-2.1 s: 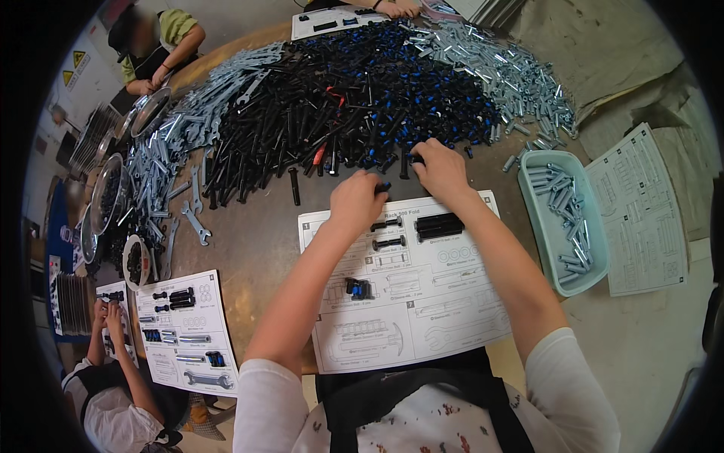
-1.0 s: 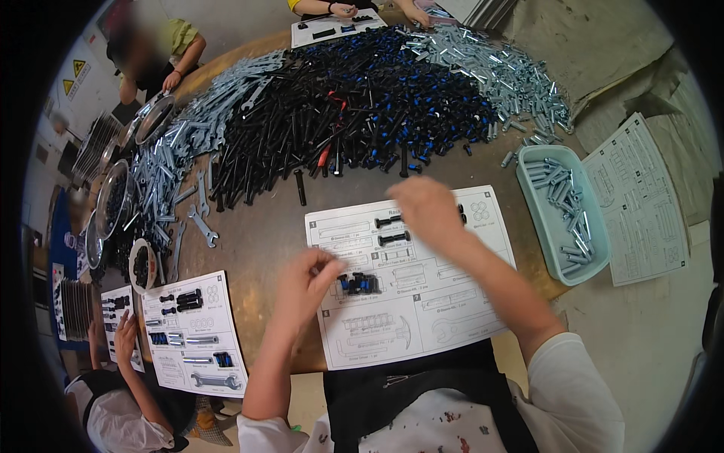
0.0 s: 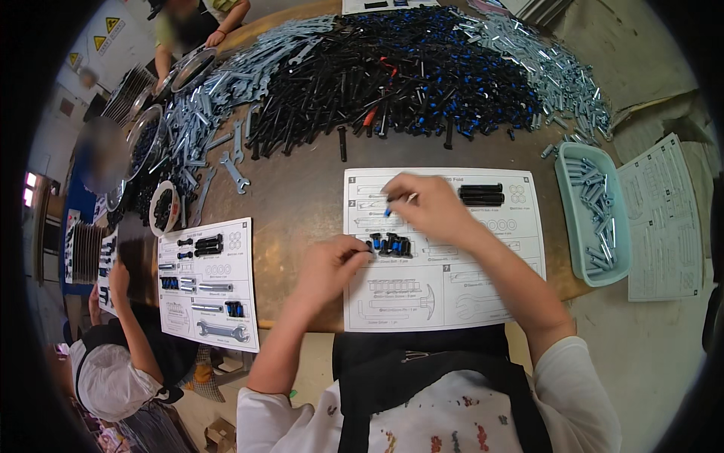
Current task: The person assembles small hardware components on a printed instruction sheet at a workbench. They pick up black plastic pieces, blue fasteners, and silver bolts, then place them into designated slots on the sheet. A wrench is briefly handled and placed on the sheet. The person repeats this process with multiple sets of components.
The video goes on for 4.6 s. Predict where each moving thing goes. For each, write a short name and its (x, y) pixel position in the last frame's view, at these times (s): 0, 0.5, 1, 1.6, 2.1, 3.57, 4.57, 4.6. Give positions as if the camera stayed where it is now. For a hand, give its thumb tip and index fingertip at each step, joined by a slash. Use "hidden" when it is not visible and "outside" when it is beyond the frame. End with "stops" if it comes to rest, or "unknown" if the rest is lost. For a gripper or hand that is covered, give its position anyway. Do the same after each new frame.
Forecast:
short black bolt with blue tip: (389, 208) (402, 243) (403, 250) (405, 246) (405, 246) hidden hidden hidden
long silver sleeves: hidden hidden hidden hidden (595, 196) (386, 222) stops
left hand: (365, 253)/(363, 248) (377, 260)/(372, 229) (379, 260)/(378, 234) (338, 250)/(334, 223) (330, 235)/(333, 228) (316, 234)/(317, 228) (418, 151)/(419, 143) (434, 151)/(435, 143)
right hand: (395, 202)/(389, 196) (397, 252)/(394, 224) (396, 260)/(394, 239) (508, 226)/(514, 197) (595, 200)/(598, 189) (498, 101)/(507, 80) (510, 141)/(509, 130) (514, 139)/(513, 130)

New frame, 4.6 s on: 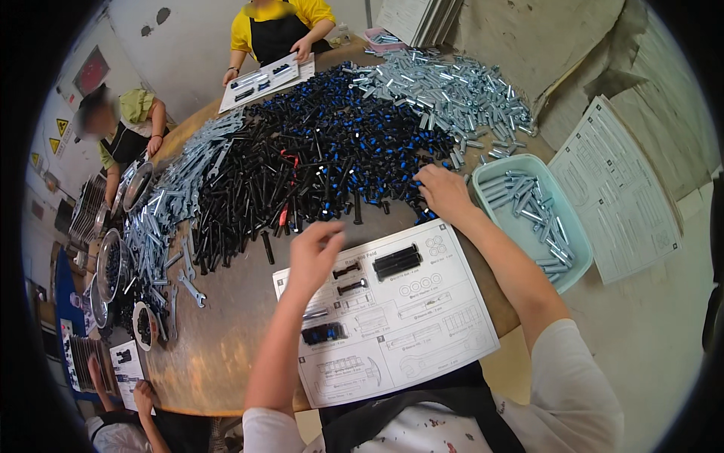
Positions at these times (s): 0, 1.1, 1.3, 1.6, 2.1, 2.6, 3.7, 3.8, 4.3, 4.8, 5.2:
bunch of short black and blue bolts: (421, 182) (448, 313) (450, 314) (449, 316) (448, 317) (445, 317) (450, 318) (449, 320) (449, 321) (459, 318) (460, 316)
left hand: (338, 238)/(338, 228) (428, 316)/(430, 304) (430, 321)/(433, 311) (441, 329)/(441, 315) (420, 269)/(415, 251) (435, 327)/(435, 315) (438, 331)/(437, 318) (436, 330)/(434, 317) (444, 336)/(439, 310) (460, 328)/(456, 308) (458, 330)/(453, 296)
right hand: (422, 187)/(418, 178) (471, 314)/(468, 299) (468, 317)/(467, 303) (462, 327)/(466, 316) (456, 291)/(450, 287) (449, 307)/(447, 300) (463, 312)/(459, 301) (457, 321)/(455, 312) (471, 321)/(467, 305) stops

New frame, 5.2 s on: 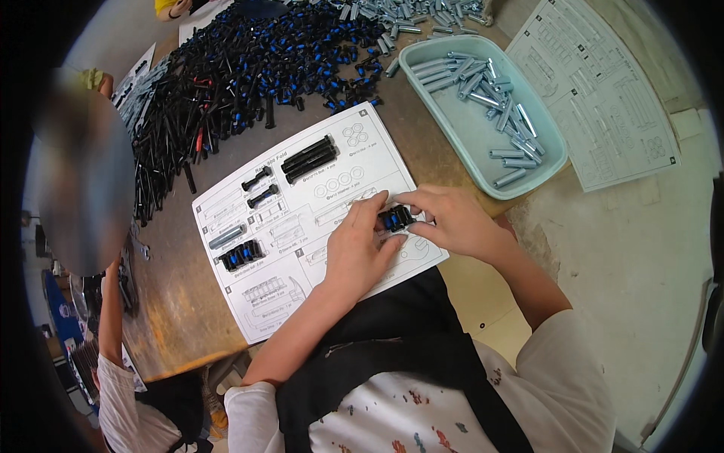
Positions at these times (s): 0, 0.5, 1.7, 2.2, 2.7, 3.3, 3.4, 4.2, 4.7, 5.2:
bunch of short silver sleeves: hidden hidden hidden (388, 54) (405, 49) (290, 226) (284, 229) stops
bunch of short silver sleeves: hidden hidden hidden hidden hidden hidden hidden hidden (388, 64) (409, 35)
left hand: (398, 238)/(384, 195) (403, 232)/(390, 198) (199, 273)/(204, 274) (203, 276)/(206, 276) (200, 270)/(202, 270) (246, 251)/(238, 236) (274, 245)/(268, 227) (217, 241)/(217, 235) (198, 262)/(200, 259) (197, 262)/(197, 259)
right hand: (416, 227)/(401, 203) (418, 226)/(401, 205) (413, 61)/(416, 61) (389, 50)/(400, 45) (403, 46)/(412, 40) (301, 229)/(295, 216) (302, 234)/(297, 215) (352, 108)/(350, 100) (400, 70)/(399, 64) (410, 36)/(415, 34)

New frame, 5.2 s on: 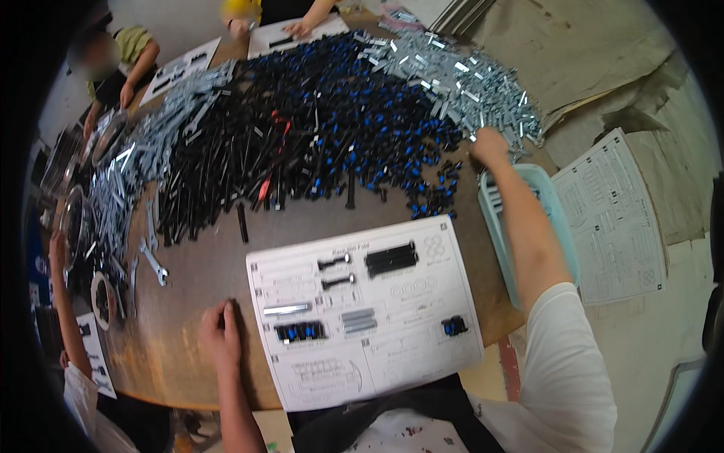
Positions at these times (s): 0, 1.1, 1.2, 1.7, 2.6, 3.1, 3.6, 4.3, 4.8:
silver open-end wrench: hidden hidden hidden hidden hidden (155, 295) (155, 295) (150, 265) (135, 232)
bunch of short silver sleeves: (475, 142) (415, 308) (408, 311) stops
bunch of short silver sleeves: hidden hidden hidden (473, 138) (441, 184) (392, 344) stops
left hand: (226, 308)/(225, 305) (397, 319)/(395, 304) (390, 321)/(387, 305) (233, 319)/(236, 328) (233, 318)/(236, 323) (375, 356)/(373, 337) (386, 346)/(387, 338) (164, 262)/(158, 267) (151, 237)/(148, 248)
right hand: (476, 143)/(479, 140) (427, 309)/(423, 295) (432, 293)/(429, 276) (484, 149)/(477, 135) (447, 198)/(445, 186) (399, 352)/(399, 338) (423, 337)/(423, 333) (439, 326)/(435, 320) (415, 334)/(413, 329)

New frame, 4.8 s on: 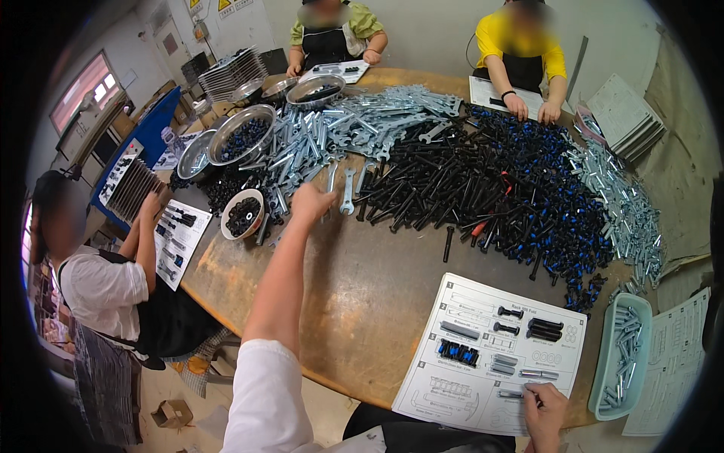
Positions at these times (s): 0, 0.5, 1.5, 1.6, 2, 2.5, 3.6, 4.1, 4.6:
silver open-end wrench: (330, 185) (342, 202) outside outside (530, 423) (545, 435) (537, 429) (518, 430) (518, 430)
silver open-end wrench: (348, 191) (348, 191) outside outside (556, 446) (549, 439) (537, 431) (518, 431) (518, 431)
left hand: (334, 198)/(322, 204) (342, 207)/(329, 202) (501, 440)/(501, 443) (501, 440)/(503, 446) (484, 414)/(487, 406) (504, 428)/(520, 413) (485, 426)/(491, 407) (374, 387)/(376, 384) (384, 400)/(388, 393)
right hand: (528, 394)/(529, 389) (528, 398)/(529, 392) (527, 436)/(528, 428) (523, 447)/(529, 437) (536, 436)/(543, 425) (537, 434)/(547, 420) (570, 401)/(576, 391) (583, 316)/(580, 310) (582, 308)/(588, 308)

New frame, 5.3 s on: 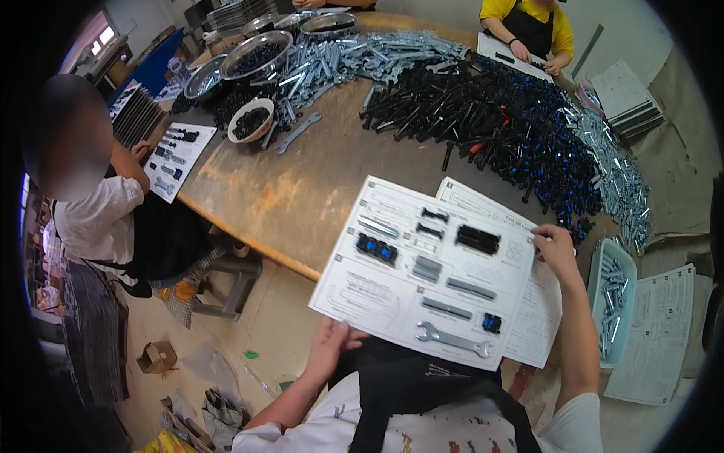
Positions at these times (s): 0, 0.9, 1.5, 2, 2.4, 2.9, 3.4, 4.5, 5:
printed instruction sheet: (428, 272) (297, 230) (256, 213) (254, 203) stops
bunch of long black bolts: hidden hidden hidden (507, 190) (514, 179) (507, 158) (570, 250) (511, 252) (514, 252)
bunch of long black bolts: hidden hidden hidden hidden (474, 139) (471, 165) (537, 242) (504, 253) (508, 256)
left hand: (342, 320)/(346, 306) (220, 274)/(229, 264) (189, 248)/(192, 242) (445, 171)/(448, 161) (475, 141)/(477, 136) (476, 169)/(477, 161) (508, 257)/(505, 250) (497, 261)/(507, 223) (500, 261)/(504, 238)
right hand: (536, 237)/(532, 233) (394, 194)/(395, 187) (379, 179)/(379, 164) (498, 196)/(513, 189) (506, 183)/(509, 175) (504, 162)/(511, 157) (559, 242)/(566, 238) (524, 250)/(528, 243) (517, 282)/(539, 254)

